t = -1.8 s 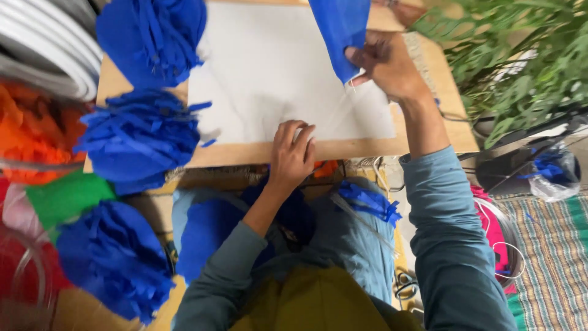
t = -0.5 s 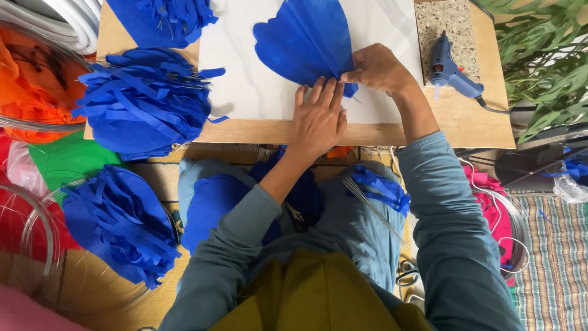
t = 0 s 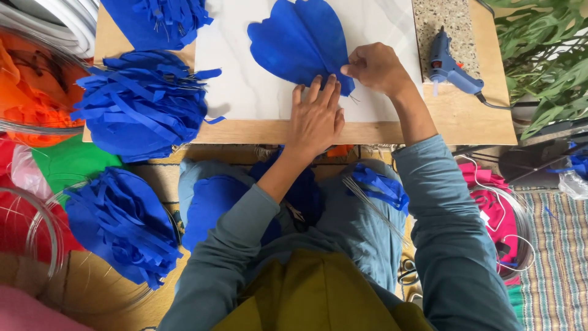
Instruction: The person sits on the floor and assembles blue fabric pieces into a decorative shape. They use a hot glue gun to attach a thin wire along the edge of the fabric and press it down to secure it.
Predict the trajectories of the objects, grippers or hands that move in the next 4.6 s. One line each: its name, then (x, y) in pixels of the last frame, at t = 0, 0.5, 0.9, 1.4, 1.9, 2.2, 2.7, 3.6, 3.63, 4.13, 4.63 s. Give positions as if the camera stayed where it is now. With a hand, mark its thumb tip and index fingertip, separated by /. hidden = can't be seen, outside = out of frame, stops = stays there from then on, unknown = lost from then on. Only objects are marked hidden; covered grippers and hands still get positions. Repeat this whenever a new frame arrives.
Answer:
blue fabric petal: (300, 44) (400, 48) outside (442, 206) (417, 198) stops
blue fabric petal: (216, 208) (216, 208) (216, 208) (216, 208) (216, 208) (216, 208) (209, 185) (211, 196) (209, 198) (225, 202) (315, 31)
left hand: (341, 108)/(335, 83) (344, 107)/(335, 71) (338, 109)/(335, 75) (337, 110)/(344, 87) (297, 225)/(309, 224) (262, 232)/(268, 227) (200, 192)/(168, 181) (185, 202)/(164, 190) (186, 203)/(161, 190) (174, 193)/(175, 186) (273, 1)/outside
right hand: (346, 74)/(354, 69) (429, 66)/(436, 61) (545, 217)/(558, 222) (421, 229)/(430, 231) (434, 219)/(451, 211) (391, 181)/(397, 166) (231, 191)/(235, 169) (238, 193)/(241, 193) (238, 194)/(240, 195) (279, 181)/(282, 166) (346, 72)/(383, 43)

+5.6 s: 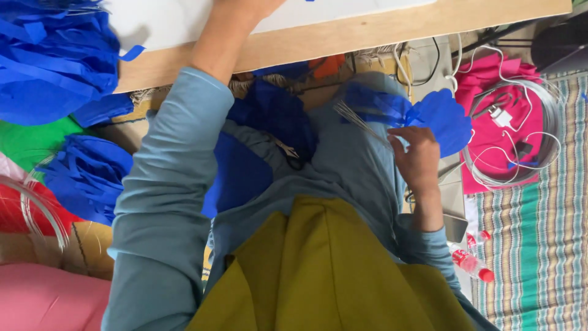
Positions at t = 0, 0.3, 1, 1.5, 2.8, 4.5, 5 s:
narrow blue fabric strip: hidden hidden hidden hidden hidden (390, 112) outside
right hand: (392, 137)/(392, 130) (383, 121)/(382, 113) outside outside (375, 9)/outside (394, 109)/(399, 105) (575, 74)/(587, 77)

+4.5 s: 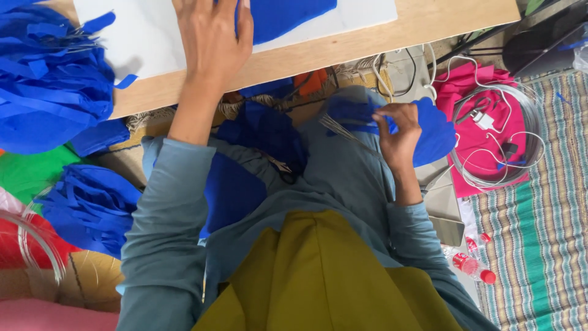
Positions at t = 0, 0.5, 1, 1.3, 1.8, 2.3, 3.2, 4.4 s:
blue fabric petal: (280, 13) outside outside outside outside outside outside outside
narrow blue fabric strip: (366, 120) (556, 61) outside outside stops
thin metal wire: hidden hidden hidden hidden hidden (360, 144) outside outside
left hand: (244, 1)/outside (266, 5)/outside outside outside (247, 3)/outside (246, 1)/outside outside outside
right hand: (372, 117)/(377, 113) (523, 75)/(533, 77) outside (360, 113)/(356, 115) (355, 148)/(358, 144) (364, 151)/(363, 150) (330, 7)/outside (299, 14)/outside

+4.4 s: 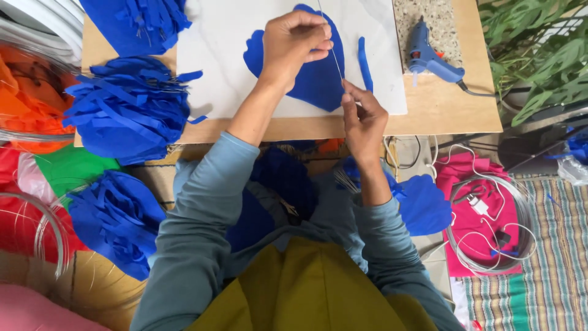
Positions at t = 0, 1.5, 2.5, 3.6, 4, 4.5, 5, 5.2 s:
left hand: (328, 32)/(327, 22) (325, 50)/(328, 41) (322, 38)/(324, 32) (305, 13)/(307, 14) (331, 38)/(333, 34) (329, 39)/(332, 29) outside (312, 3)/outside
right hand: (345, 97)/(344, 84) (356, 100)/(349, 94) (352, 106)/(352, 101) (354, 113)/(354, 107) (355, 110)/(356, 104) (351, 112)/(351, 106) (349, 121)/(348, 118) (348, 125)/(343, 118)

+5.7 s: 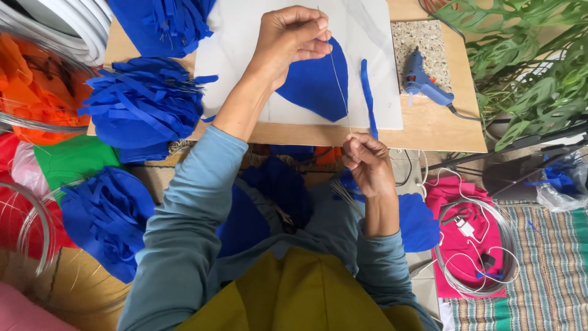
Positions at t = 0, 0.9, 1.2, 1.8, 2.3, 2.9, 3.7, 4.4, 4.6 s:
blue fabric petal: (312, 75) (312, 75) (312, 75) (312, 75) (312, 75) (312, 75) (312, 75) (300, 80) (298, 78)
thin metal wire: (335, 74) (358, 58) (349, 60) (351, 63) (339, 71) (302, 98) (337, 91) (326, 88) (323, 88)
left hand: (324, 26)/(326, 18) (357, 76)/(359, 68) (358, 73)/(356, 64) (349, 72)/(354, 60) (339, 65)/(341, 56) (299, 75)/(299, 65) (338, 91)/(335, 80) (313, 92)/(315, 73) (313, 94)/(316, 69)
right hand: (355, 141)/(351, 135) (357, 107)/(362, 95) (358, 101)/(358, 94) (361, 101)/(357, 98) (344, 104)/(351, 92) (430, 106)/(436, 74) (346, 120)/(350, 106) (331, 101)/(329, 91) (330, 100)/(328, 90)

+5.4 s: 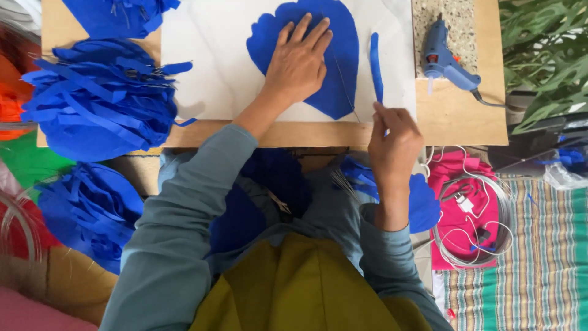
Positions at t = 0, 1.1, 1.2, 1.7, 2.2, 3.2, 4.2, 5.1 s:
blue fabric petal: (311, 55) (311, 59) (310, 59) (300, 59) (297, 61) (313, 51) (308, 49) (267, 41)
blue hot glue gun: (443, 61) (443, 61) (443, 61) (443, 61) (443, 61) (447, 53) hidden outside
left hand: (319, 59)/(326, 32) (345, 86)/(327, 33) (346, 90)/(328, 32) (349, 98)/(324, 31) (348, 99)/(323, 31) (340, 80)/(328, 34) (342, 88)/(328, 41) (339, 87)/(324, 41)
right hand: (378, 120)/(376, 104) (361, 125)/(356, 108) (357, 128)/(353, 109) (355, 123)/(351, 111) (349, 125)/(347, 115) (457, 81)/(477, 52) outside outside/(370, 9)

